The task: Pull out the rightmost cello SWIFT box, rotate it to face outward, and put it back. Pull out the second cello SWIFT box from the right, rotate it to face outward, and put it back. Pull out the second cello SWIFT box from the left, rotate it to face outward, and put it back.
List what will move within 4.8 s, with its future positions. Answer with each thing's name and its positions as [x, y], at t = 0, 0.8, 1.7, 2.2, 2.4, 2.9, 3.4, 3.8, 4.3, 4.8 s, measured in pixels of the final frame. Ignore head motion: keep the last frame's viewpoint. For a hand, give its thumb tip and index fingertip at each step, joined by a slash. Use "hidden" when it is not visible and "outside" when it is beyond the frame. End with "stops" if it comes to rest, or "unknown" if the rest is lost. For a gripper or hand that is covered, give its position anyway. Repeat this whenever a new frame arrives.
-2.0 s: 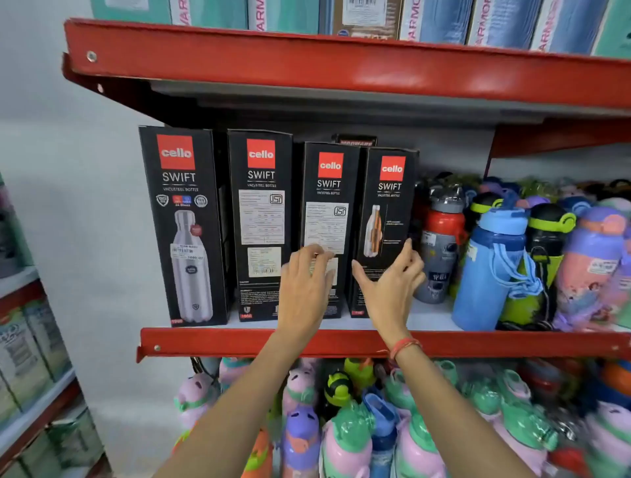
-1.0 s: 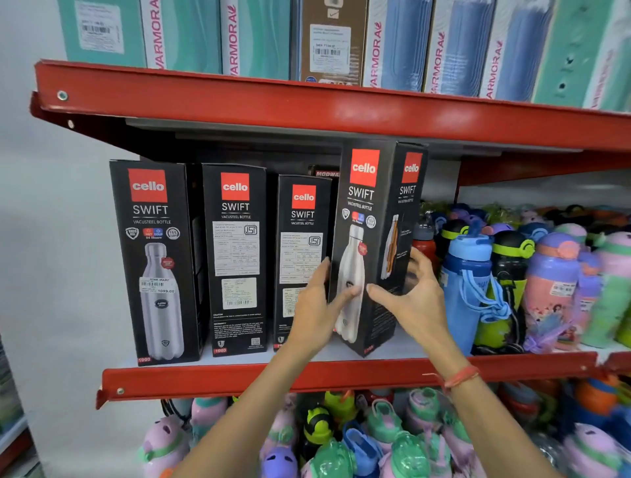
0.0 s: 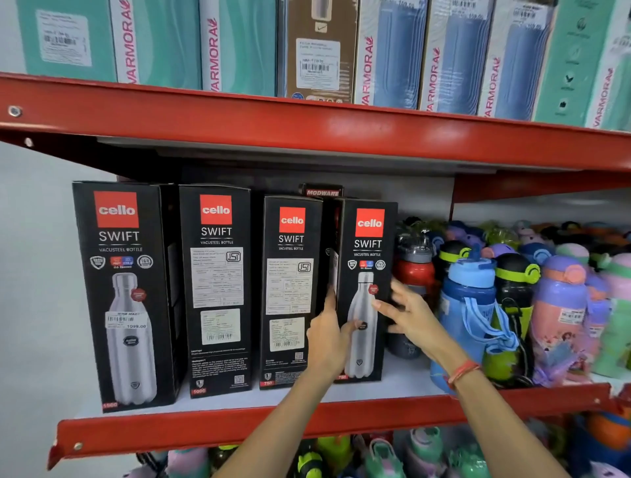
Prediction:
black cello SWIFT bottle box: [218, 290] [218, 290] [218, 290] [218, 290] [218, 290] [218, 290] [218, 290] [219, 290] [215, 282] [173, 326]
left hand: [360, 317]/[329, 279] [271, 352]/[258, 319] [307, 368]/[256, 289] [307, 336]/[252, 258] [307, 326]/[256, 259] [297, 327]/[260, 269] [186, 337]/[182, 317] [183, 341]/[181, 316] [193, 341]/[172, 302] [188, 373]/[166, 296]
right hand: [369, 301]/[373, 268] [269, 300]/[327, 267] [302, 291]/[342, 238] [305, 276]/[316, 225] [307, 275]/[321, 225] [309, 283]/[314, 249] [197, 273]/[251, 227] [171, 275]/[250, 228] [173, 281]/[272, 199] [178, 307]/[237, 212]

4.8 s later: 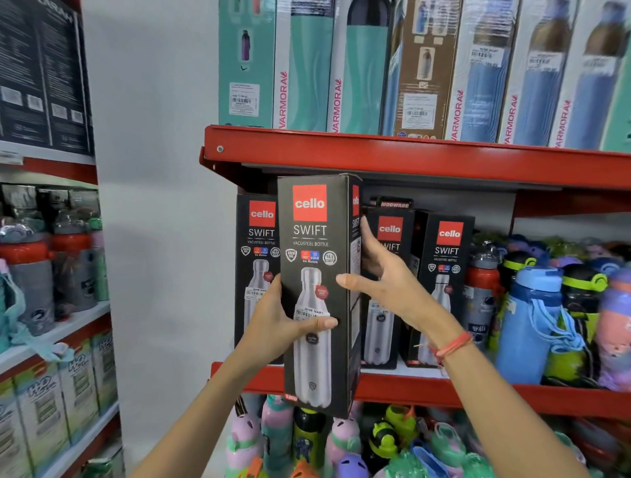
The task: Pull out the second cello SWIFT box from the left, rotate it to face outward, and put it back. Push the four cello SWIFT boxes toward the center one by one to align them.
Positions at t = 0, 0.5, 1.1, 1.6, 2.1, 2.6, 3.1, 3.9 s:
black cello SWIFT bottle box: [317, 294] [321, 274] [325, 280] stops
left hand: [335, 323]/[312, 273] [330, 288]/[303, 253] [330, 293]/[305, 264] [275, 300]/[267, 278] [241, 313]/[237, 294] [227, 319]/[229, 297] [313, 335]/[305, 310] [306, 333]/[294, 311]
right hand: [332, 278]/[359, 218] [339, 252]/[344, 213] [345, 261]/[356, 230] [316, 284]/[323, 258] [260, 324]/[288, 288] [259, 336]/[284, 298] [321, 333]/[344, 305] [326, 350]/[343, 309]

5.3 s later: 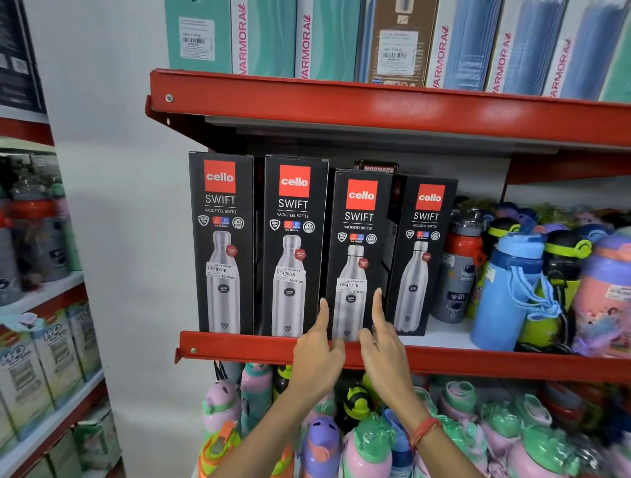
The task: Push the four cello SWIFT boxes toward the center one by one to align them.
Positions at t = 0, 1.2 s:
left hand: [338, 336]/[325, 293] [401, 341]/[381, 306]
right hand: [362, 325]/[377, 287] [431, 325]/[448, 290]

